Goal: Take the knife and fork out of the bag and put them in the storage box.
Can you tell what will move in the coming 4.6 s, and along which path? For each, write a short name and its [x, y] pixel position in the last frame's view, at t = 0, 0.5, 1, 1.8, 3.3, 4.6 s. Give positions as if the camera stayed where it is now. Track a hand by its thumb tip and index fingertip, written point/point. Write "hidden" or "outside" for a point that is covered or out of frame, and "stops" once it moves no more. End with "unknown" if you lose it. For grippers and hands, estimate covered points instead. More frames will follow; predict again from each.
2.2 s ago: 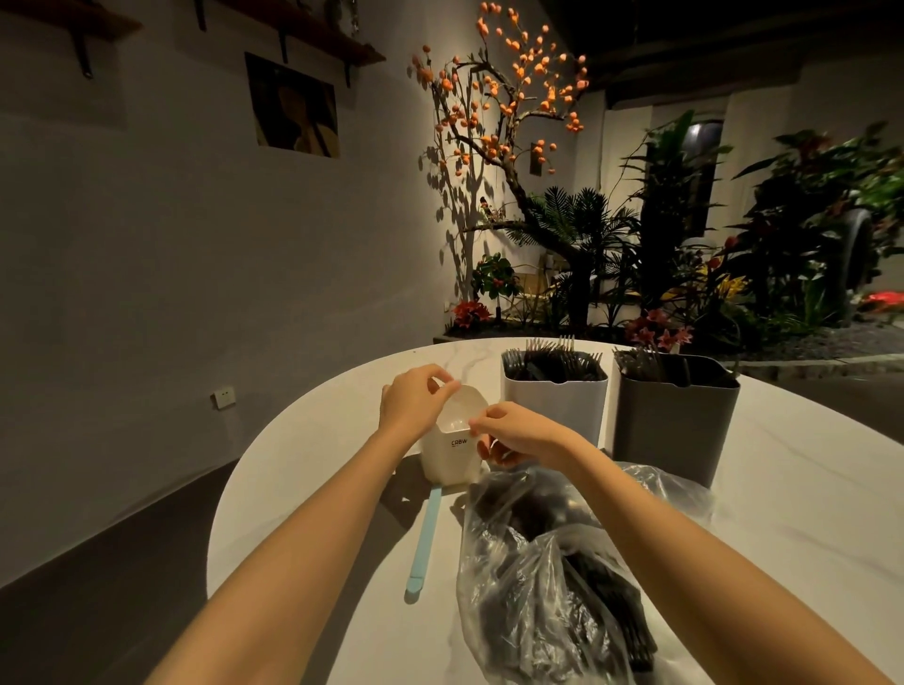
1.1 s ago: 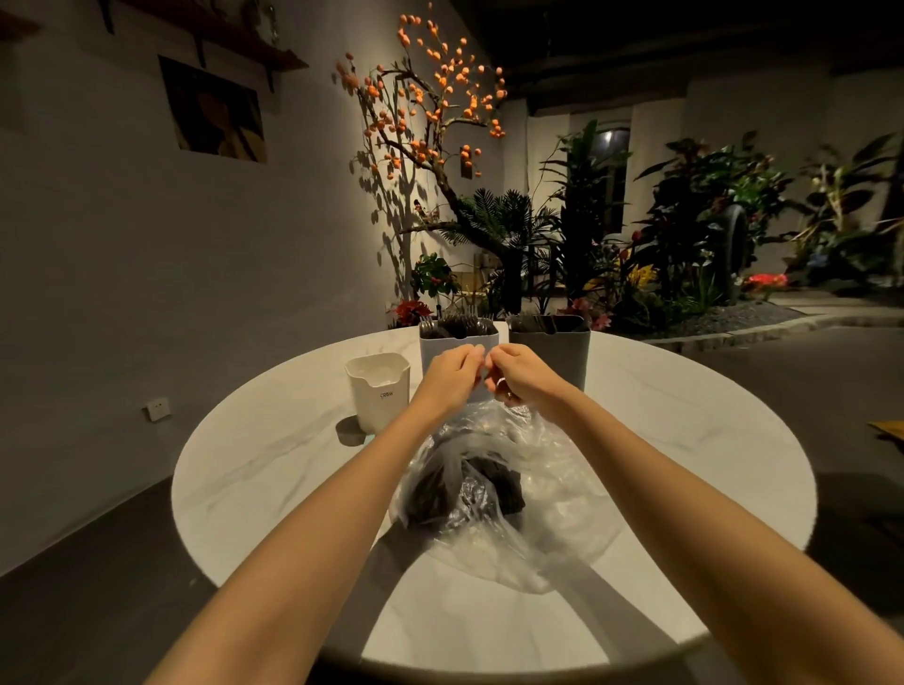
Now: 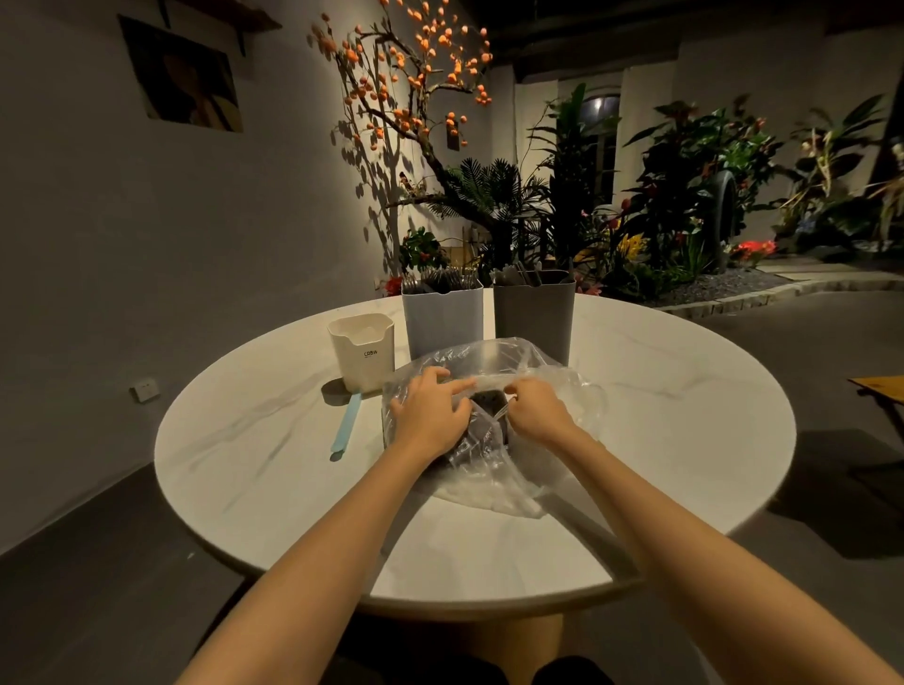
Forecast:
bunch of black plastic forks: hidden hidden hidden hidden [497, 420] [529, 416]
left hand: [465, 394]/[472, 378] [447, 417]/[460, 352] [467, 410]/[479, 421] [446, 430]/[467, 389] [453, 416]/[468, 387] [473, 423]/[484, 411]
right hand: [516, 403]/[502, 409] [488, 402]/[500, 430] [476, 416]/[497, 432] [456, 421]/[492, 420] [491, 415]/[499, 412] [506, 411]/[528, 410]

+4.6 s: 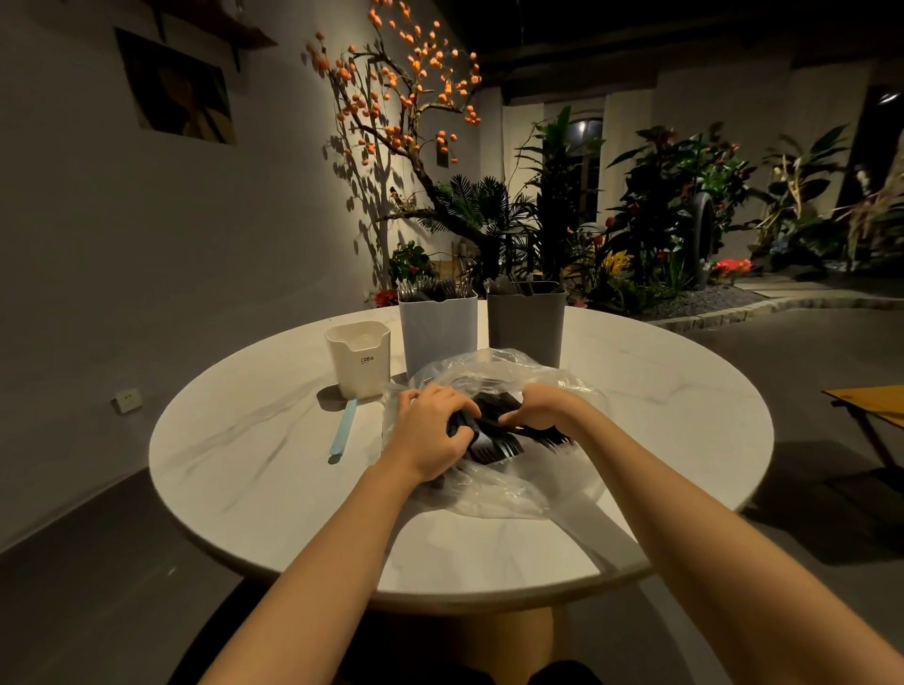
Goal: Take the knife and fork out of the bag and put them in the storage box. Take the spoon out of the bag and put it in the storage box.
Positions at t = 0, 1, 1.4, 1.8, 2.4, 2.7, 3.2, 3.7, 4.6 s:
bunch of black plastic forks: [523, 419] [534, 419] [536, 425] [531, 416] [519, 413] [519, 410] [535, 372] [522, 348] [520, 364]
left hand: [469, 424]/[480, 414] [478, 421]/[485, 414] [479, 424]/[487, 418] [467, 409]/[466, 379] [439, 366]/[442, 356] [420, 351]/[433, 367] [453, 353]/[457, 335] [481, 322]/[486, 342] [472, 330]/[479, 344]
right hand: [500, 414]/[521, 415] [512, 418]/[525, 421] [513, 421]/[523, 425] [508, 416]/[511, 419] [495, 425]/[521, 439] [503, 429]/[532, 439] [506, 374]/[514, 394] [499, 342]/[489, 363] [496, 359]/[503, 383]

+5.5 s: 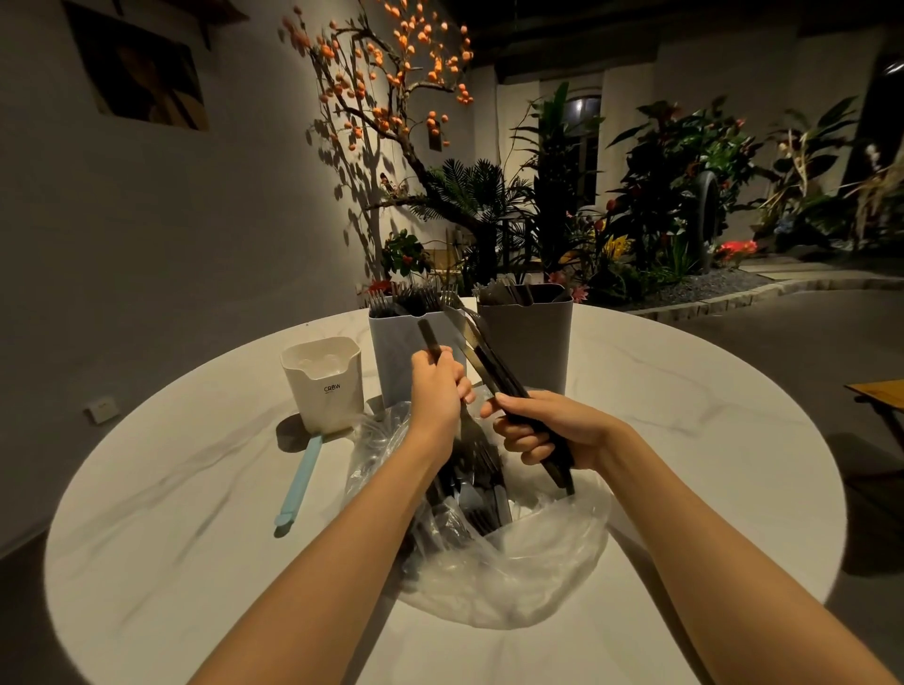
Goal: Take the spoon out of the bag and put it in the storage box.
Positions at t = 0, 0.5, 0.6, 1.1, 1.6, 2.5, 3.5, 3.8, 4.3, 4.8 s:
bunch of black plastic forks: [517, 401] [514, 400] [515, 401] [512, 399] [488, 389] [446, 392] [457, 387] [440, 393] [444, 368] [446, 363]
bunch of black plastic knives: hidden hidden hidden hidden hidden [526, 371] [532, 356] [534, 372] [526, 377] [509, 394]
left hand: [442, 350]/[452, 353] [486, 347]/[478, 349] [494, 349]/[482, 344] [488, 350]/[492, 371] [454, 347]/[464, 362] [410, 343]/[429, 366] [471, 367]/[462, 379] [479, 369]/[451, 399] [461, 358]/[442, 376] [480, 348]/[473, 368]
right hand: [490, 401]/[480, 420] [493, 386]/[495, 413] [495, 382]/[496, 412] [489, 389]/[488, 416] [495, 393]/[486, 405] [507, 376]/[497, 394] [521, 366]/[510, 382] [517, 369]/[503, 391] [514, 367]/[498, 393] [499, 370]/[481, 403]

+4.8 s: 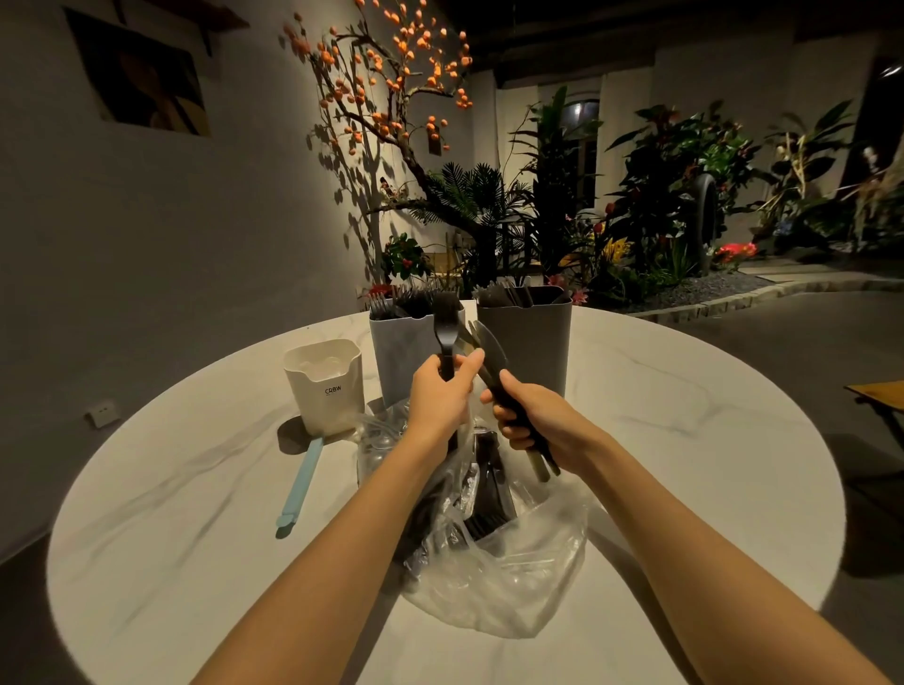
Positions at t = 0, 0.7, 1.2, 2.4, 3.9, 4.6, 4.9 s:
bunch of black plastic forks: [446, 364] [444, 373] [458, 364] [470, 317] [473, 286] [470, 302] [477, 333]
bunch of black plastic knives: [508, 395] [508, 403] [525, 365] [532, 308] [508, 268] [509, 293] [509, 293]
left hand: [479, 349]/[473, 370] [463, 372]/[467, 379] [469, 351]/[482, 368] [479, 296]/[485, 312] [483, 265]/[457, 273] [480, 282]/[453, 284] [485, 312]/[485, 331]
right hand: [498, 371]/[481, 404] [484, 385]/[477, 405] [503, 370]/[495, 368] [519, 279]/[501, 307] [503, 277]/[505, 279] [508, 288]/[514, 291] [505, 338]/[507, 344]

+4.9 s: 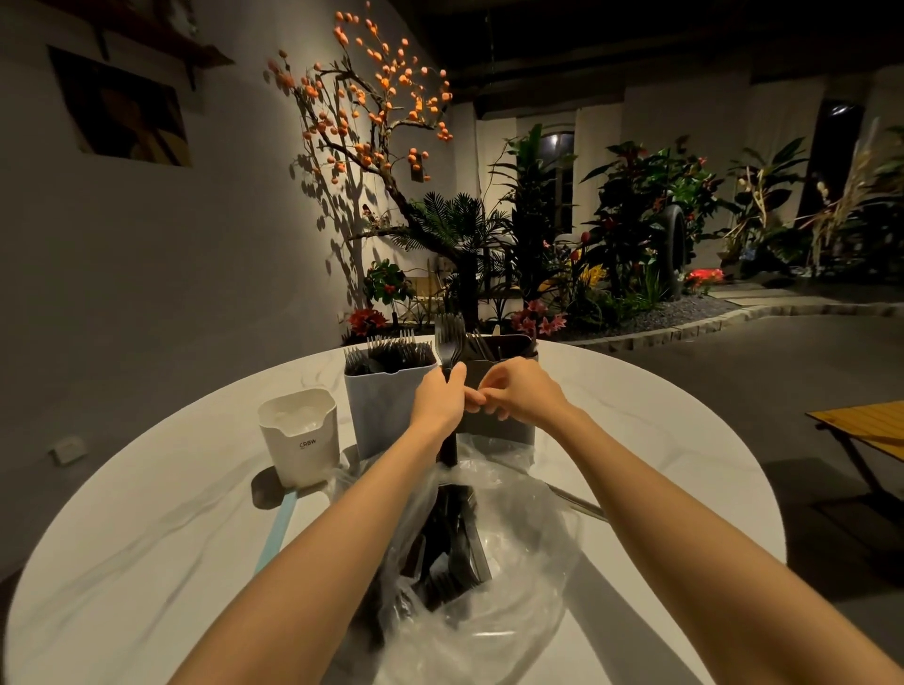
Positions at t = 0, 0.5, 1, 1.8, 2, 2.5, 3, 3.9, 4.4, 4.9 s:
bunch of black plastic forks: [449, 384] [456, 414] [447, 402] [438, 361] [436, 363] [433, 359] [420, 343] [422, 331] [418, 335] [410, 351]
single black plastic knife: [572, 500] [540, 480] [542, 440] [479, 319] [476, 342] hidden hidden hidden hidden hidden
left hand: [456, 365]/[457, 381] [468, 400]/[457, 403] [453, 378]/[460, 395] [447, 339]/[446, 352] [447, 343]/[445, 352] [421, 341]/[442, 370] [379, 354]/[397, 384] [357, 357]/[368, 357] [359, 355]/[369, 357] [368, 351]/[380, 354]
right hand: [475, 390]/[478, 395] [531, 466]/[530, 458] [509, 401]/[510, 404] [486, 322]/[487, 321] [471, 335]/[473, 330] [430, 326]/[435, 347] [406, 335]/[398, 345] [398, 346]/[425, 352] [412, 343]/[412, 298] [402, 356]/[397, 330]

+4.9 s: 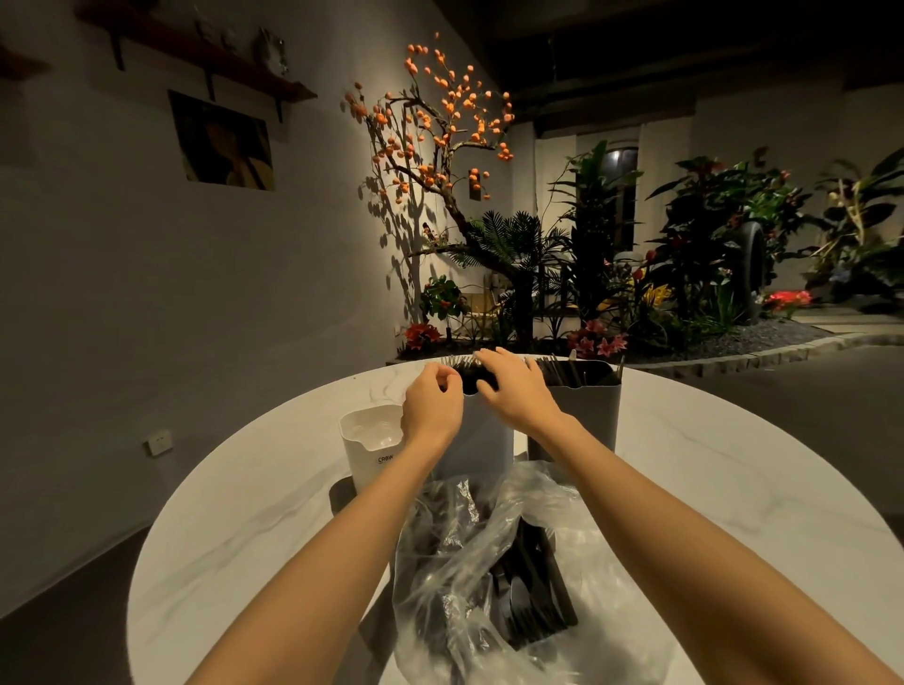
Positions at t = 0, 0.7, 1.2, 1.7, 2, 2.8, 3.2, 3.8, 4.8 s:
bunch of black plastic cutlery: hidden hidden hidden [531, 571] [531, 566] [532, 561] [534, 557] [551, 543] [597, 560]
left hand: [449, 372]/[459, 376] [505, 385]/[519, 415] [506, 457]/[529, 489] [502, 512]/[504, 513] [487, 535]/[490, 492] [471, 536]/[469, 484] [468, 538]/[472, 490] [475, 512]/[481, 499] [488, 521]/[483, 491]
right hand: [480, 378]/[475, 351] [519, 369]/[525, 404] [536, 446]/[543, 494] [537, 536]/[548, 542] [505, 550]/[526, 538] [503, 551]/[522, 547] [518, 560]/[527, 544] [539, 539]/[546, 551] [579, 566]/[582, 565]

